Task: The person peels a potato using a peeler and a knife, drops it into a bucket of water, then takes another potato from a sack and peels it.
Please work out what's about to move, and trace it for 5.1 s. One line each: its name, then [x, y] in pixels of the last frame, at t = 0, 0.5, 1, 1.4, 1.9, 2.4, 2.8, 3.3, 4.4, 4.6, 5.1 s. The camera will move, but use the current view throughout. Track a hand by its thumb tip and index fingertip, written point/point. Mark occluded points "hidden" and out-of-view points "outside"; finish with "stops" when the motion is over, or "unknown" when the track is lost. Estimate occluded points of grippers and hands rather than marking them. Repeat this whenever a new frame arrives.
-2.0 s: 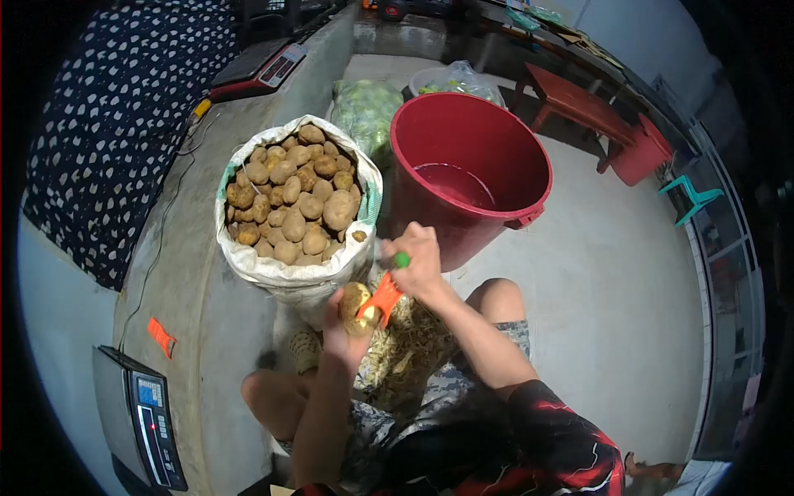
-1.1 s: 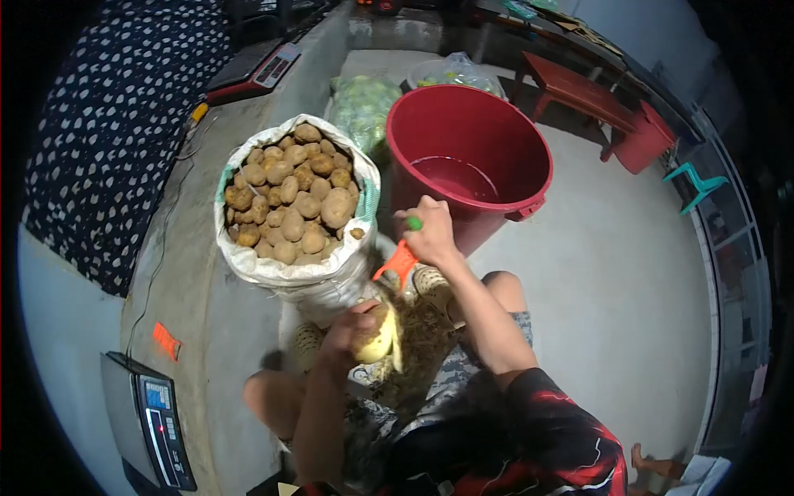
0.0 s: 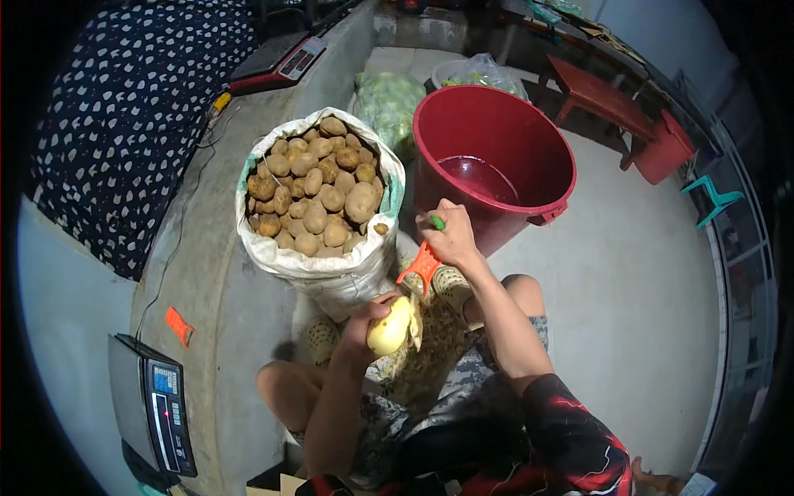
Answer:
yellow potato: [390, 327] [390, 328] [390, 328] [375, 304] [374, 305] [370, 312] [359, 307] [357, 303] [375, 320] [367, 302] [371, 306]
orange peeler: [422, 267] [419, 266] [416, 268] [393, 315] [392, 319] [417, 273] [415, 278] [410, 289] [420, 261] [392, 304] [403, 288]
green-handled knife: [432, 221] [426, 222] [426, 225] [391, 291] [389, 295] [427, 227] [422, 233] [410, 245] [435, 220] [398, 272] [415, 245]
left hand: [381, 309]/[406, 300] [382, 304]/[401, 296] [379, 306]/[401, 299] [358, 288]/[382, 277] [351, 289]/[380, 275] [351, 291]/[383, 287] [338, 289]/[368, 284] [337, 286]/[361, 281] [356, 297]/[386, 296] [346, 286]/[368, 274] [350, 292]/[374, 285]
right hand: [423, 228]/[432, 235] [418, 222]/[426, 229] [418, 227]/[425, 232] [401, 257]/[409, 263] [399, 267]/[400, 268] [420, 238]/[430, 239] [416, 245]/[424, 242] [411, 253]/[417, 252] [423, 224]/[423, 223] [398, 257]/[400, 258] [404, 243]/[417, 250]

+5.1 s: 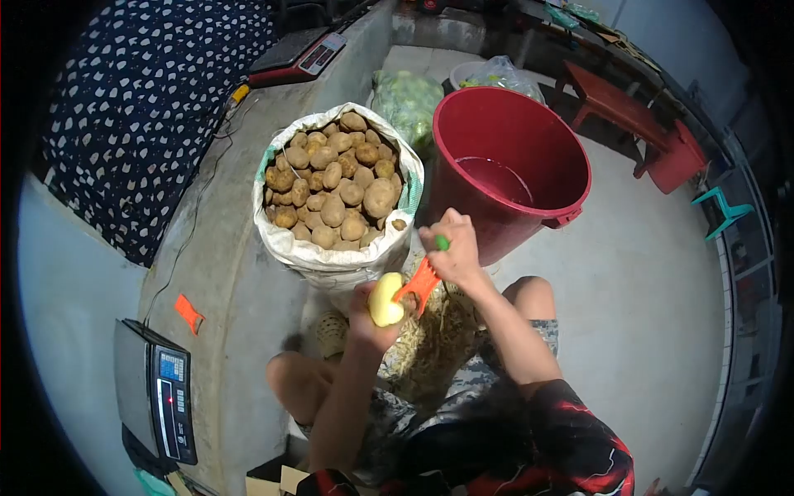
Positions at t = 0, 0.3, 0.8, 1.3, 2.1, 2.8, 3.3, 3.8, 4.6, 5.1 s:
yellow potato: [387, 300] [395, 318] [386, 301] [389, 307] [385, 300] [395, 309] [396, 311] [395, 312] [388, 301] [387, 303]
orange peeler: [421, 284] [435, 259] [410, 306] [415, 295] [423, 277] [416, 285] [426, 270] [431, 259] [401, 314] [402, 308]
green-handled knife: [434, 242] [450, 222] [408, 285] [418, 262] [440, 235] [421, 249] [433, 230] [445, 217] [402, 287] [401, 283]
left hand: [367, 286]/[391, 279] [378, 298]/[408, 295] [364, 284]/[389, 272] [380, 292]/[403, 283] [372, 287]/[396, 277] [376, 288]/[395, 281] [383, 291]/[398, 285] [376, 287]/[399, 281] [370, 281]/[394, 270] [376, 287]/[394, 277]
right hand: [423, 240]/[436, 247] [443, 223]/[446, 223] [414, 260]/[415, 257] [413, 248]/[426, 249] [427, 233]/[441, 241] [422, 245]/[419, 240] [433, 237]/[433, 231] [433, 228]/[439, 225] [409, 265]/[414, 259] [411, 263]/[414, 263]

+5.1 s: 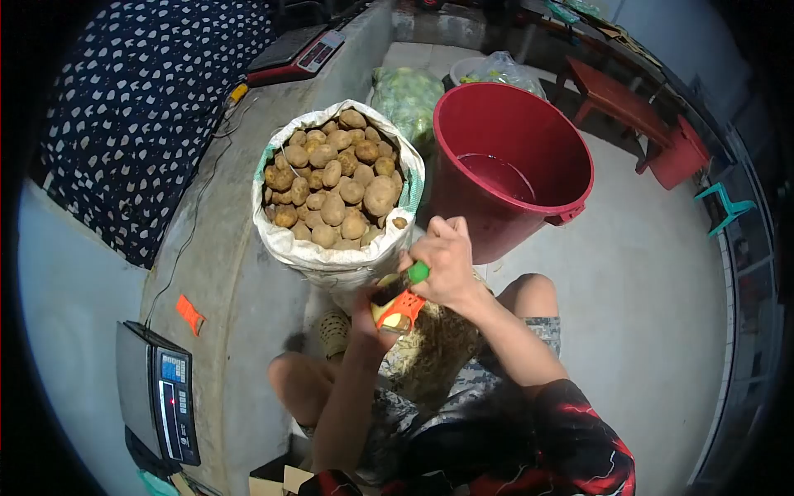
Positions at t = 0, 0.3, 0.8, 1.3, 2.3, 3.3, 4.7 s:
yellow potato: [388, 303] [387, 301] [388, 304] [386, 300] [373, 295] [370, 296] [394, 311]
orange peeler: [403, 309] [427, 266] [426, 270] [427, 267] [435, 257] [426, 266] [414, 291]
green-handled knife: [402, 283] [442, 223] [442, 226] [443, 220] [452, 217] [436, 224] [416, 257]
left hand: [377, 287]/[395, 277] [369, 287]/[397, 278] [371, 283]/[401, 276] [367, 284]/[388, 279] [359, 282]/[386, 275] [352, 283]/[373, 277] [376, 283]/[391, 279]
right hand: [412, 263]/[415, 263] [434, 231]/[437, 231] [436, 233]/[439, 231] [436, 233]/[445, 233] [448, 220]/[457, 224] [436, 235]/[441, 229] [412, 246]/[425, 252]

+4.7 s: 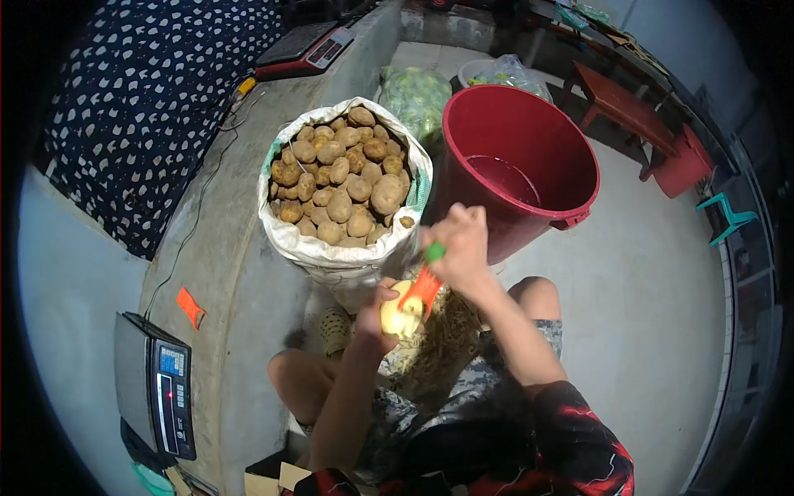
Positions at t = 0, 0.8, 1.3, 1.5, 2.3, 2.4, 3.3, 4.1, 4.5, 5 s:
yellow potato: [399, 310] [401, 315] [385, 295] [378, 292] [398, 301] [396, 303] [394, 299] [408, 318] [404, 316] [401, 311]
orange peeler: [422, 290] [412, 310] [439, 264] [427, 279] [432, 278] [416, 303] [426, 288] [442, 262] [431, 276] [429, 284]
green-handled knife: [424, 257] [406, 287] [455, 221] [438, 234] [438, 231] [410, 272] [429, 245] [452, 216] [434, 229] [429, 241]
left hand: [383, 282]/[397, 278] [388, 282]/[399, 276] [363, 277]/[388, 272] [356, 276]/[378, 270] [383, 281]/[407, 275] [376, 271]/[399, 258] [375, 283]/[400, 277] [395, 295]/[418, 290] [397, 296]/[422, 287] [390, 291]/[412, 286]
right hand: [421, 245]/[433, 252] [417, 257]/[430, 263] [446, 227]/[452, 230] [423, 226]/[441, 239] [427, 220]/[437, 234] [413, 242]/[425, 251] [424, 231]/[439, 244] [437, 222]/[441, 226] [428, 220]/[440, 231] [425, 227]/[438, 236]

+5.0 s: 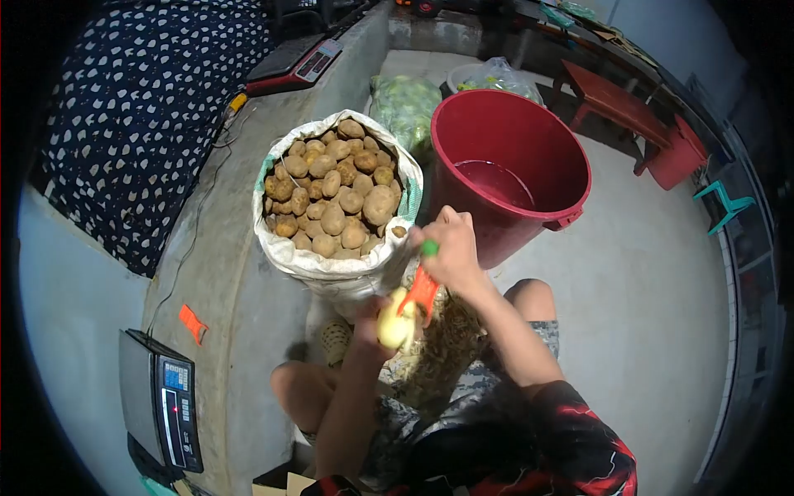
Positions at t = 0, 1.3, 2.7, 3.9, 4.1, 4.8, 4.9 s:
orange peeler: [421, 293] [429, 265] [401, 318] [430, 269] [422, 292] [417, 294] [435, 261]
green-handled knife: [419, 250] [445, 223] [402, 295] [443, 227] [431, 247] [420, 255] [446, 219]
left hand: [384, 301]/[406, 295] [385, 301]/[411, 300] [364, 289]/[389, 274] [383, 306]/[410, 303] [374, 295]/[398, 287] [380, 299]/[401, 290] [385, 309]/[409, 297]
right hand: [415, 237]/[428, 245] [431, 218]/[442, 228] [400, 258]/[418, 268] [431, 217]/[441, 229] [417, 235]/[428, 247] [416, 238]/[422, 247] [439, 215]/[447, 223]

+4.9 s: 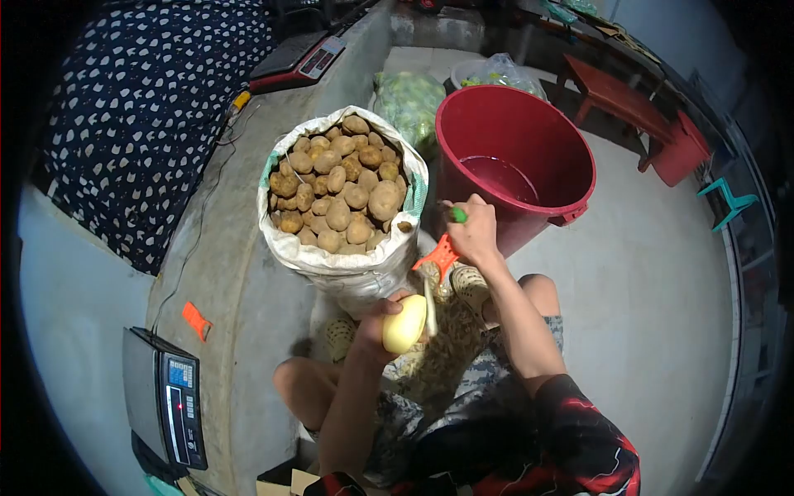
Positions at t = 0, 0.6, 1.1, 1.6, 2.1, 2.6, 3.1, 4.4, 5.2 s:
yellow potato: [404, 324] [404, 317] [380, 297] [396, 302] [378, 300] [383, 291] [380, 291] [383, 294] [367, 287]
orange peeler: [440, 255] [446, 252] [422, 282] [425, 292] [432, 267] [442, 274] [420, 319] [431, 284] [422, 308]
green-handled knife: [452, 213] [463, 208] [438, 236] [431, 251] [448, 224] [447, 229] [397, 290] [430, 239] [405, 272]
left hand: [391, 303]/[415, 292] [385, 300]/[409, 291] [358, 282]/[377, 277] [382, 281]/[409, 273] [354, 285]/[384, 274] [361, 281]/[390, 275] [355, 277]/[382, 279] [399, 301]/[376, 283] [388, 293]/[359, 278]
right hand: [445, 210]/[452, 218] [448, 208]/[455, 221] [426, 226]/[438, 239] [426, 240]/[427, 240] [436, 214]/[447, 228] [445, 225]/[455, 237] [413, 278]/[419, 274] [435, 234]/[442, 242] [417, 269]/[423, 266]

